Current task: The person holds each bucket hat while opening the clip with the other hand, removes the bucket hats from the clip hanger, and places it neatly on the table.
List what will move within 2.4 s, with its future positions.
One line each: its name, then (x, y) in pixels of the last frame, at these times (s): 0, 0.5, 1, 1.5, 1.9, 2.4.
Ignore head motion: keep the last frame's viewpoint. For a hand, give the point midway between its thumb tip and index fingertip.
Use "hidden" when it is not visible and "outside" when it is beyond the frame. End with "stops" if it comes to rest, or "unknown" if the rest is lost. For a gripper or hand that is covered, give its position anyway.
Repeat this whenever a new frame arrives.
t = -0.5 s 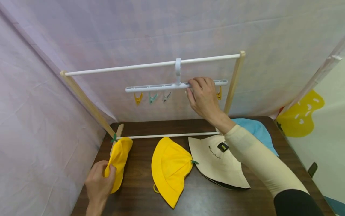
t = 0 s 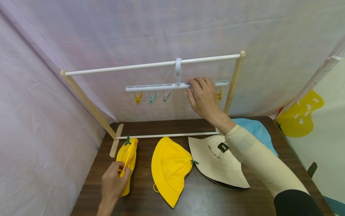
left hand: (132, 166) (140, 172) (139, 172) (147, 165) (152, 164) (155, 155)

